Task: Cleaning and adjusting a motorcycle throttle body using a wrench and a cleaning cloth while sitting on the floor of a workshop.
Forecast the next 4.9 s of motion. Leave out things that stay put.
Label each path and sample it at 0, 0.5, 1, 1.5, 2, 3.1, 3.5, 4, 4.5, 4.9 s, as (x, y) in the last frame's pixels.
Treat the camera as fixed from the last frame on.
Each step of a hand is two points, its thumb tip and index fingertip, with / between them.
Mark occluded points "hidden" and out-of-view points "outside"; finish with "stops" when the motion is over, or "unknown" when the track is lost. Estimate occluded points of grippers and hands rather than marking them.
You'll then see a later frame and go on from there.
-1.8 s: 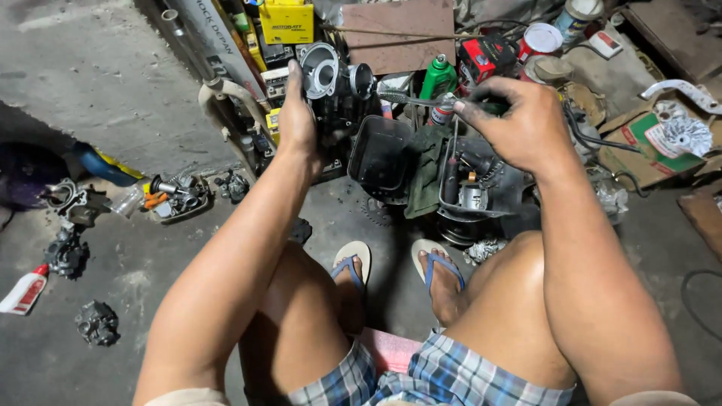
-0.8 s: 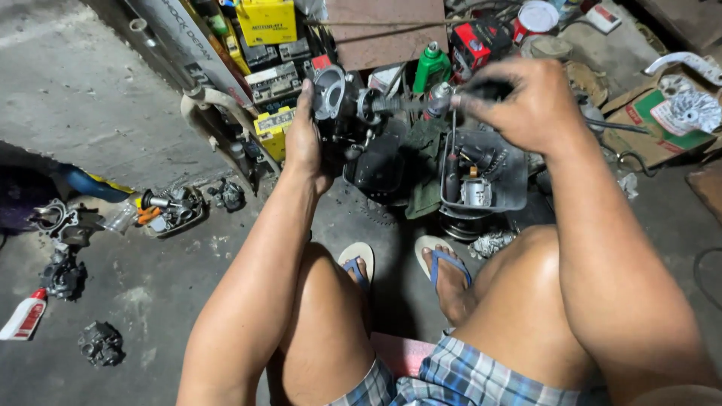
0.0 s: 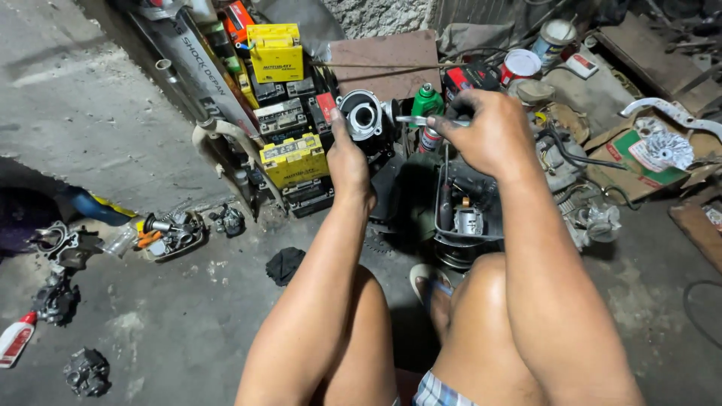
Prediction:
silver metal carburetor (throttle body): (367, 121) (355, 110) (354, 108) (363, 102) (357, 95) (362, 102) (360, 100) (352, 98) stops
green-handled toothbrush: (423, 121) (423, 107) (413, 111) (416, 113) (402, 108) (419, 101) (408, 117) (405, 112) (412, 99) (412, 105)
left hand: (331, 107)/(359, 123) (315, 90)/(350, 110) (316, 89)/(343, 110) (332, 82)/(346, 100) (329, 74)/(342, 98) (345, 92)/(336, 101) (356, 96)/(331, 99) (348, 96)/(322, 98) (351, 94)/(320, 100) (353, 90)/(319, 95)
right hand: (437, 124)/(451, 121) (419, 115)/(433, 103) (426, 121)/(436, 118) (423, 125)/(423, 116) (413, 116)/(421, 113) (447, 114)/(455, 112) (437, 131)/(449, 124) (434, 130)/(444, 121) (441, 118)/(445, 109) (441, 123)/(444, 118)

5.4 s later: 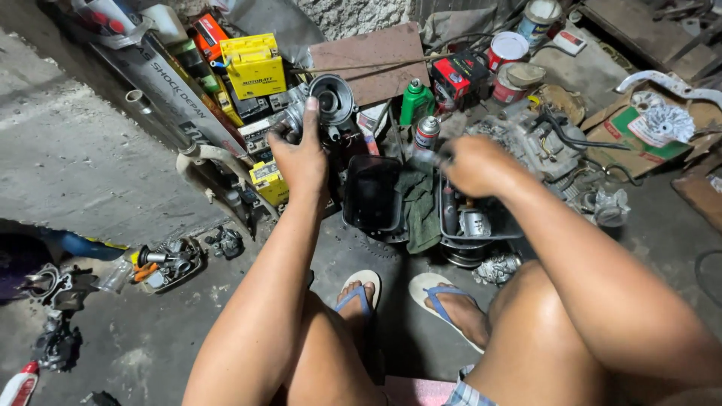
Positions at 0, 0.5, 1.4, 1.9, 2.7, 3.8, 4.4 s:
silver metal carburetor (throttle body): (322, 108) (338, 105) (330, 110) (333, 112) (336, 114) (368, 119) (373, 120)
green-handled toothbrush: (429, 159) (414, 182) (393, 217) stops
dark green cleaning rag: (421, 210) (421, 210) (421, 210) (413, 211) (426, 181) hidden hidden
left hand: (309, 101)/(287, 120) (311, 102)/(310, 117) (300, 110)/(304, 123) (301, 113)/(306, 126) (309, 103)/(311, 120) (354, 113)/(335, 124) (367, 116)/(338, 124)
right hand: (446, 170)/(447, 167) (403, 210)/(408, 206) (415, 187)/(417, 161) (421, 174)/(426, 167) (422, 145)/(417, 133) (417, 116)/(419, 103) (407, 106)/(406, 100)

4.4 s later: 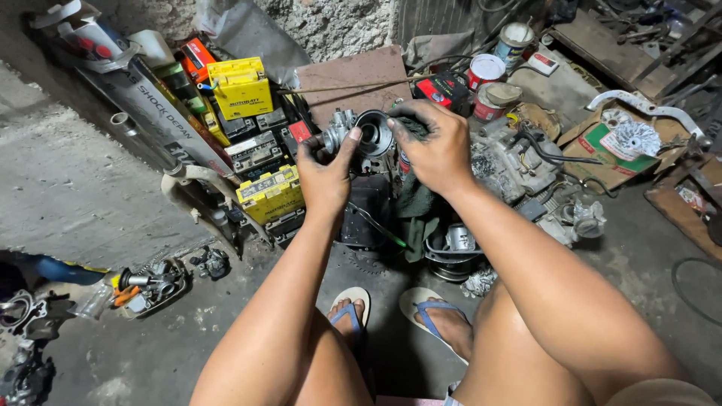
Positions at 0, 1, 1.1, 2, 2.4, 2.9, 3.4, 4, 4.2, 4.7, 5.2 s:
silver metal carburetor (throttle body): (361, 136) (354, 123) (358, 126) (358, 129) (357, 134) (358, 135) (361, 138) (360, 127) (370, 130) (361, 132) (358, 136)
left hand: (355, 132)/(328, 140) (353, 121)/(318, 128) (359, 123)/(321, 128) (342, 126)/(331, 142) (343, 128)/(330, 144) (350, 132)/(327, 142) (354, 135)/(332, 141) (347, 119)/(327, 133) (353, 121)/(334, 133) (349, 123)/(329, 136) (351, 127)/(324, 137)
right hand: (392, 122)/(391, 117) (395, 127)/(394, 124) (398, 121)/(395, 117) (398, 127)/(392, 120) (408, 145)/(387, 130) (406, 149)/(393, 135) (417, 145)/(397, 130) (419, 132)/(409, 126) (416, 132)/(408, 121) (399, 140)/(393, 133) (398, 150)/(388, 143)

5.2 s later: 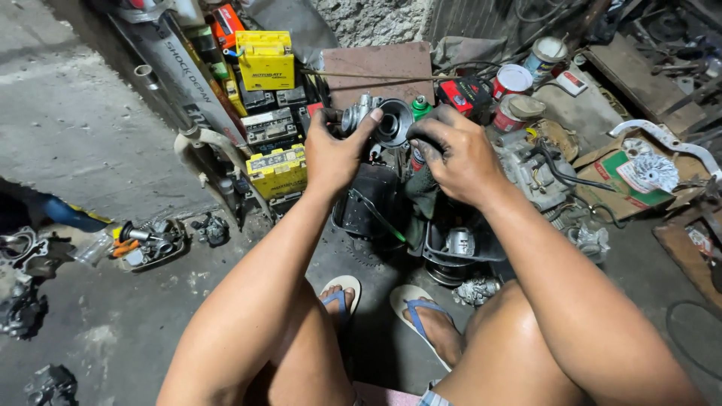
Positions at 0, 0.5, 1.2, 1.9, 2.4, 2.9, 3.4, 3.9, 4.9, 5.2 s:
silver metal carburetor (throttle body): (379, 123) (379, 123) (381, 123) (385, 121) (387, 120) (385, 122) (385, 115) (393, 109) (385, 108) (379, 105)
right hand: (418, 143)/(409, 134) (411, 147)/(406, 139) (399, 148)/(393, 139) (409, 141)/(404, 136) (424, 128)/(419, 126) (423, 137)/(416, 132) (406, 137)/(403, 133) (434, 114)/(432, 109) (405, 133)/(403, 129) (408, 126)/(409, 118)

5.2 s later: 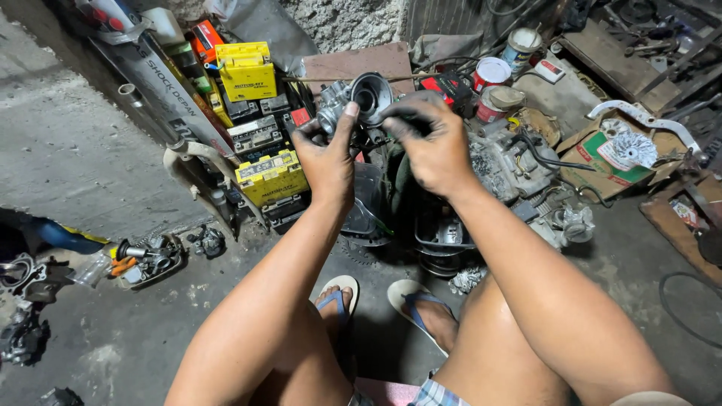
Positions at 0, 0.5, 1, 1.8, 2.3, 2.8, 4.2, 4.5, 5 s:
silver metal carburetor (throttle body): (357, 105) (360, 107) (362, 105) (358, 113) (368, 118) (367, 113) (364, 114) (362, 113) (365, 123)
dark green cleaning rag: (402, 178) (393, 178) (411, 175) (412, 151) (426, 177) (412, 165) (402, 174) (399, 177) (405, 182)
left hand: (350, 104)/(322, 120) (349, 105)/(331, 115) (359, 109)/(325, 118) (342, 107)/(324, 123) (361, 110)/(334, 120) (372, 109)/(332, 113) (360, 110)/(329, 116) (356, 108)/(327, 114) (378, 123)/(341, 120)
right hand: (385, 123)/(384, 115) (382, 122)/(380, 117) (410, 98)/(411, 93) (418, 93)/(422, 80) (408, 102)/(409, 93) (405, 96)/(402, 90) (400, 97)/(401, 91) (402, 96)/(399, 93) (394, 105)/(393, 102)

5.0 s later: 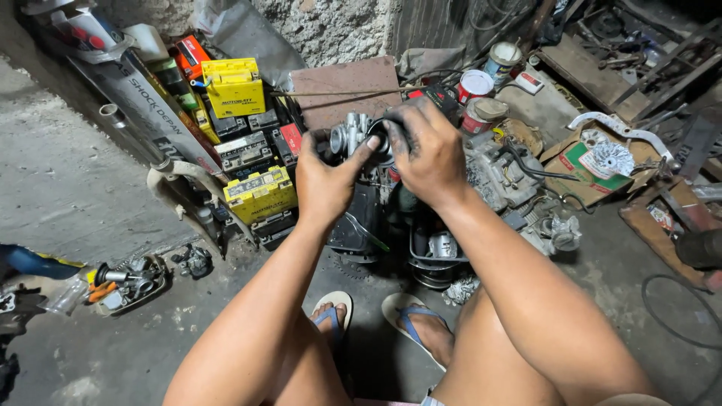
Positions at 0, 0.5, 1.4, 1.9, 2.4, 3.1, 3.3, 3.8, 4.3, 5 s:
silver metal carburetor (throttle body): (362, 139) (364, 156) (362, 158) (369, 179) (371, 205) (362, 137) (359, 129) (354, 128) (358, 129) (364, 121)
dark green cleaning rag: (404, 197) (405, 202) (399, 207) (401, 215) (395, 227) (408, 196) (401, 194) (396, 203) (394, 204) (398, 199)
left hand: (376, 139)/(337, 136) (368, 168)/(340, 145) (363, 162)/(334, 151) (371, 175)/(351, 172) (363, 196)/(352, 185) (354, 139)/(331, 136) (350, 134)/(323, 129) (347, 135)/(317, 131) (341, 128)/(319, 128) (358, 128)/(327, 123)
right hand: (392, 121)/(390, 118) (381, 141)/(376, 140) (393, 148)/(394, 141) (382, 166)/(381, 163) (374, 184)/(367, 182) (399, 143)/(393, 137) (396, 143)/(390, 133) (384, 154)/(375, 145) (378, 158)/(378, 152) (389, 136)/(390, 130)

